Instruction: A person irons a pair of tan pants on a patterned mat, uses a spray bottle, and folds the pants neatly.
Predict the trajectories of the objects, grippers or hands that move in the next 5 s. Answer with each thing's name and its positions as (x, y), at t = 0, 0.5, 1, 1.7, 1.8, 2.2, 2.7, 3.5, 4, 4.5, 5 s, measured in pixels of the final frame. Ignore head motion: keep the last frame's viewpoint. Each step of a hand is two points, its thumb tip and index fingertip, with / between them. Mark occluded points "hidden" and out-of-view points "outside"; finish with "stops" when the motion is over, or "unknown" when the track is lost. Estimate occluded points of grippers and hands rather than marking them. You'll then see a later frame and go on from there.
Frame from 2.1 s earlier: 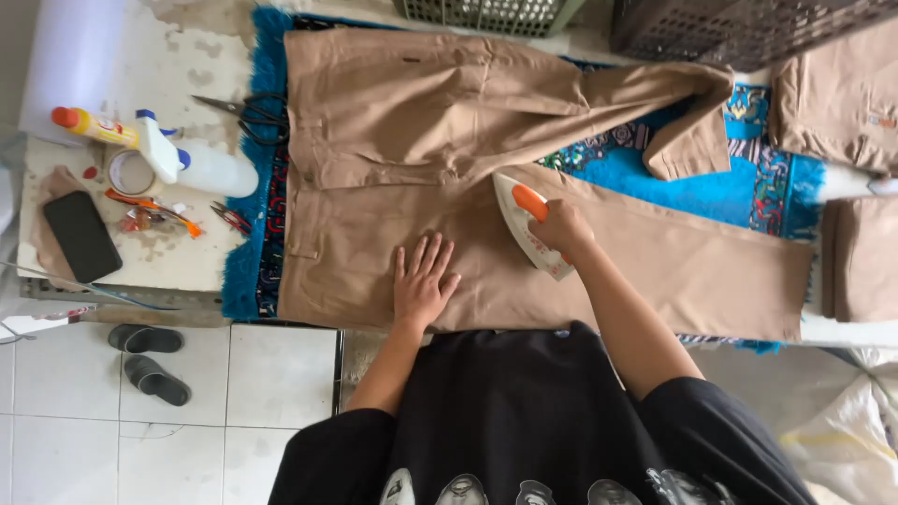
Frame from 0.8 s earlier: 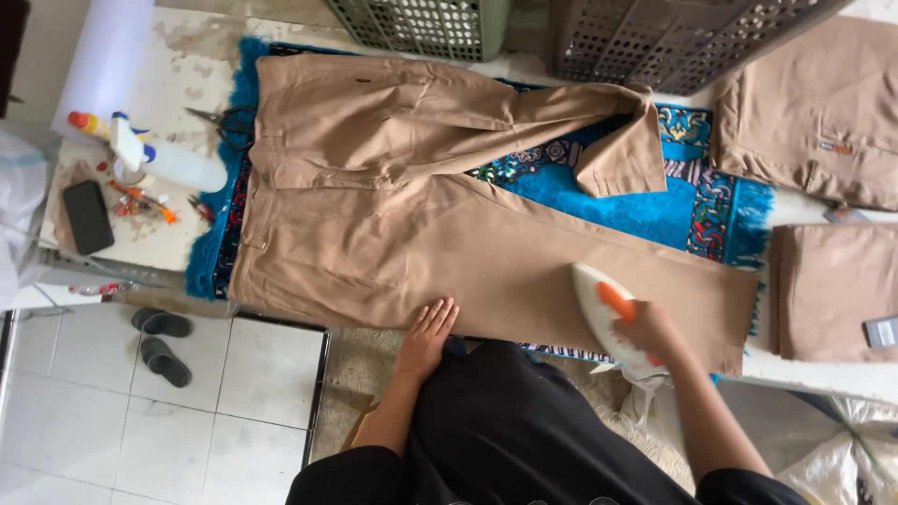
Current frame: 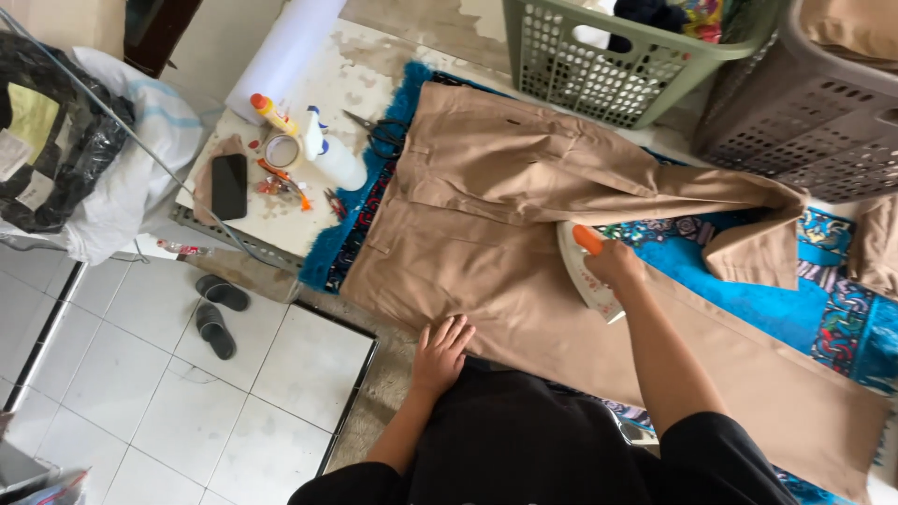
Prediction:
white and orange iron: (588, 267) (578, 282) (563, 327) (551, 322) (531, 316) (538, 261) (522, 269) (534, 290) (505, 314) (498, 311) (483, 314)
left hand: (463, 356)/(474, 327) (395, 295)/(370, 306) (372, 284)/(387, 262) (372, 274)/(360, 270) (373, 278)/(356, 278) (358, 272)/(348, 261) (352, 273)/(341, 259) (355, 289)/(323, 272) (537, 432)/(540, 394) (429, 373)/(414, 384) (379, 378)/(362, 388)
right hand: (585, 258)/(599, 253) (578, 283)/(594, 281) (562, 335)/(576, 331) (551, 327)/(561, 317) (531, 320)/(543, 309) (534, 264)/(548, 252) (521, 271)/(537, 266) (536, 296)/(551, 291) (497, 326)/(511, 320) (494, 324)/(502, 315) (477, 328)/(493, 320)

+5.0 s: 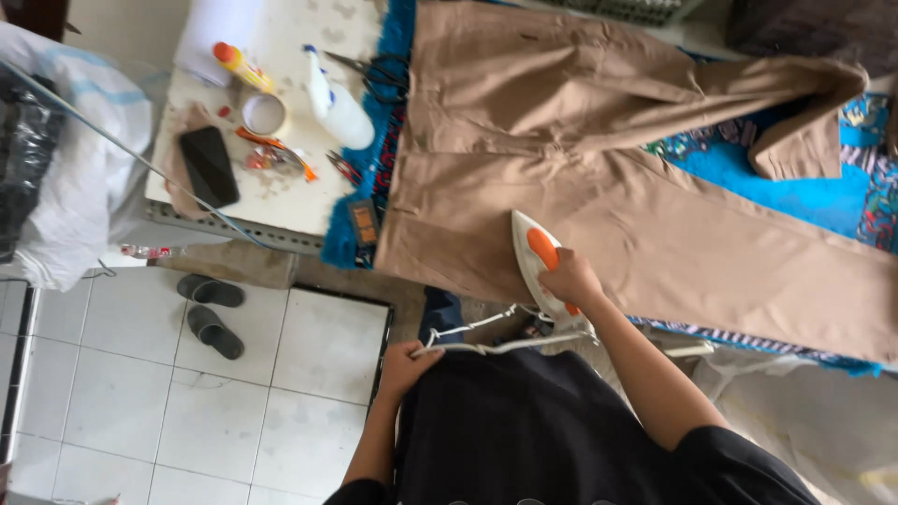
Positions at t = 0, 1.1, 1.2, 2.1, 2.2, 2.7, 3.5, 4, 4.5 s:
white and orange iron: (543, 264) (504, 196) (502, 213) (486, 223) (489, 201) (526, 271) (553, 270) (501, 186) (485, 246)
left hand: (439, 351)/(424, 364) (417, 188)/(405, 171) (426, 159)/(404, 139) (430, 153)/(407, 124) (434, 209)/(425, 174) (415, 264)/(386, 231) (392, 267)/(379, 255) (395, 261)/(386, 257) (400, 262)/(389, 255)
right hand: (543, 280)/(551, 267) (509, 207)/(514, 196) (511, 225)/(515, 214) (495, 227)/(495, 221) (503, 208)/(507, 203) (533, 284)/(537, 279) (559, 288)/(562, 270) (509, 192)/(510, 179) (495, 254)/(498, 248)

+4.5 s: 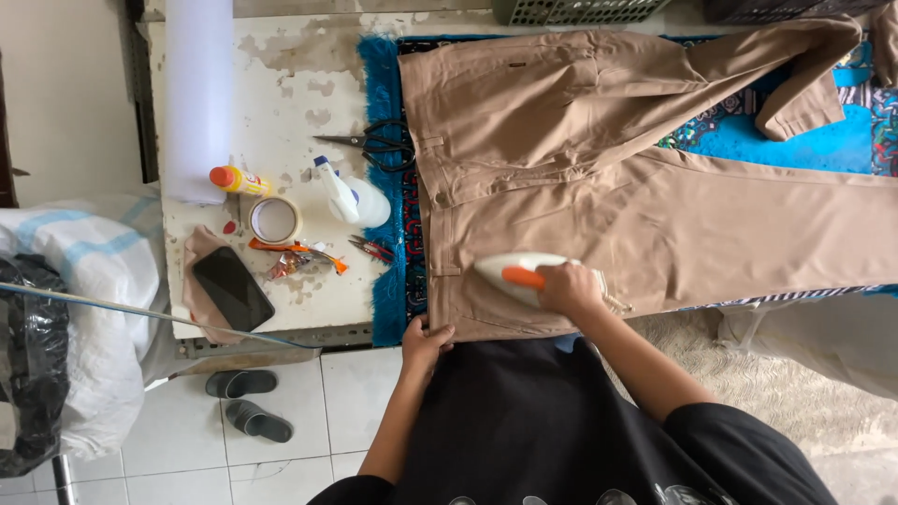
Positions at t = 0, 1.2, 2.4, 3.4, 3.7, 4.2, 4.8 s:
white and orange iron: (528, 281) (649, 216) (595, 214) (627, 190) (597, 225) (618, 196) (617, 197)
left hand: (453, 325)/(435, 316) (516, 221)/(508, 189) (511, 226)/(503, 189) stops
right hand: (541, 287)/(540, 278) (653, 221)/(665, 214) (595, 214)/(599, 213) (632, 183)/(633, 184) (598, 229)/(598, 228) (620, 190)/(622, 192) (618, 193)/(620, 195)

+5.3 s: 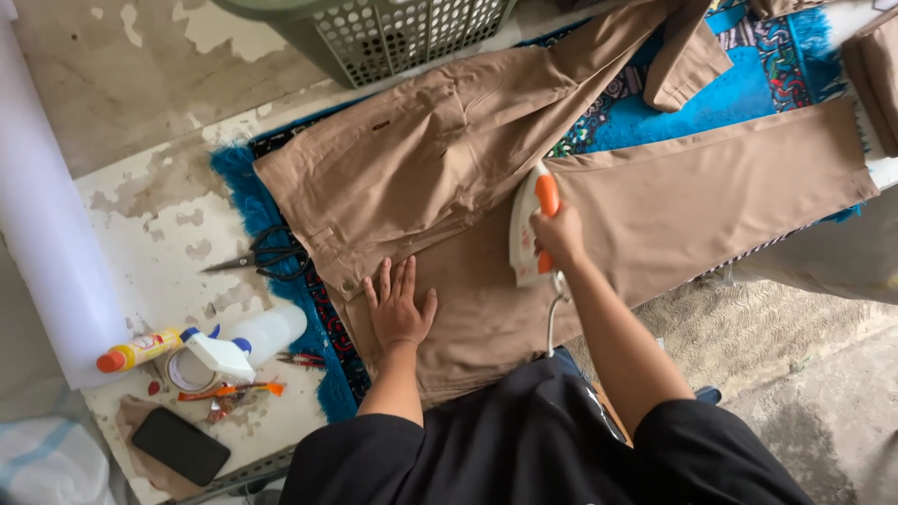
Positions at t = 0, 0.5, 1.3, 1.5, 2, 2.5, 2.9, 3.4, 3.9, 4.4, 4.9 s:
white and orange iron: (536, 224) (516, 282) (520, 279) (530, 318) (576, 226) (580, 217) (534, 293) (565, 212) (542, 244) (551, 293) (592, 215)
right hand: (537, 216)/(538, 213) (518, 289)/(521, 285) (525, 295)/(528, 293) (531, 338)/(540, 327) (582, 234)/(587, 239) (586, 222)/(598, 225) (540, 307)/(553, 303) (573, 216)/(574, 224) (545, 247)/(555, 253) (558, 303)/(564, 302) (600, 224)/(605, 230)

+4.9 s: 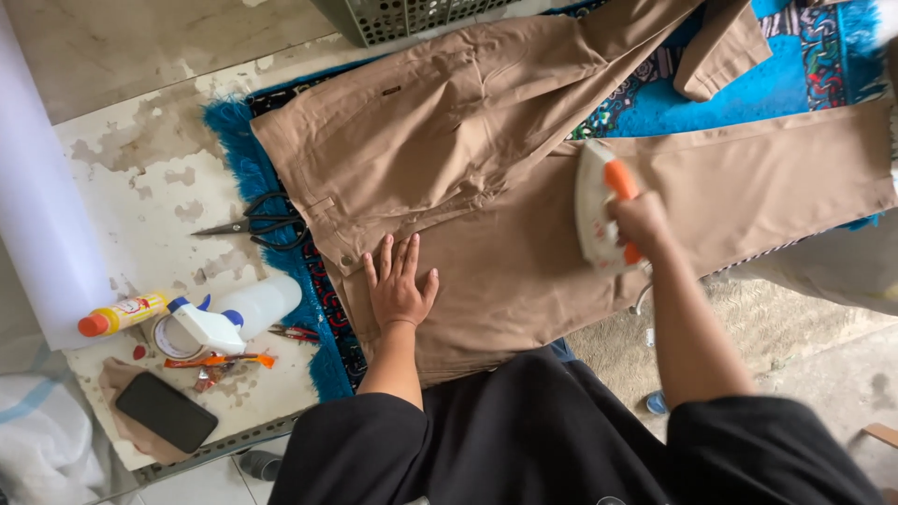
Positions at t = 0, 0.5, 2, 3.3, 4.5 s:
white and orange iron: (605, 202) (598, 219) (612, 195) (596, 209) (547, 287)
right hand: (612, 212)/(616, 219) (605, 228)/(624, 223) (621, 196)/(629, 206) (593, 211)/(619, 211) (546, 294)/(569, 289)

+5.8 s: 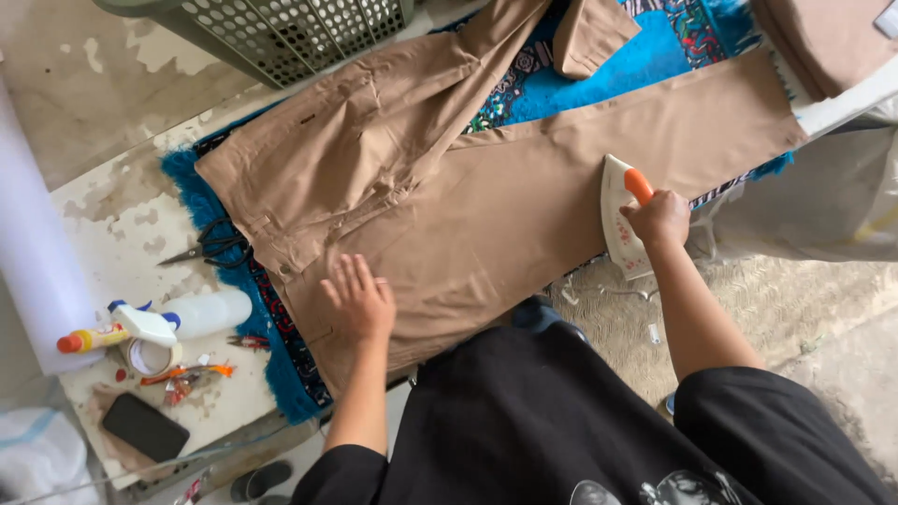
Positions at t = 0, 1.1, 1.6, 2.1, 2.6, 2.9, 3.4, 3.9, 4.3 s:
white and orange iron: (627, 215) (612, 219) (556, 267) (550, 269) (534, 264) (530, 265) (496, 194) (388, 254) (364, 287)
tan pants: (418, 196) (418, 196) (432, 192) (429, 199) (424, 198) (425, 196) (420, 205) (409, 203) (407, 210)
left hand: (382, 281)/(357, 255) (441, 358)/(393, 376) (408, 347)/(418, 351) (408, 358)/(408, 359) (406, 361)/(406, 365) (406, 360)/(408, 363) (376, 375)/(380, 379) (349, 377)/(345, 380) (345, 376)/(348, 377)
right hand: (622, 208)/(651, 205) (628, 219)/(624, 204) (573, 263)/(568, 250) (564, 265)/(559, 257) (548, 259)/(539, 248) (541, 260)/(536, 248) (497, 196)/(498, 172) (390, 257)/(383, 234) (364, 291)/(365, 268)

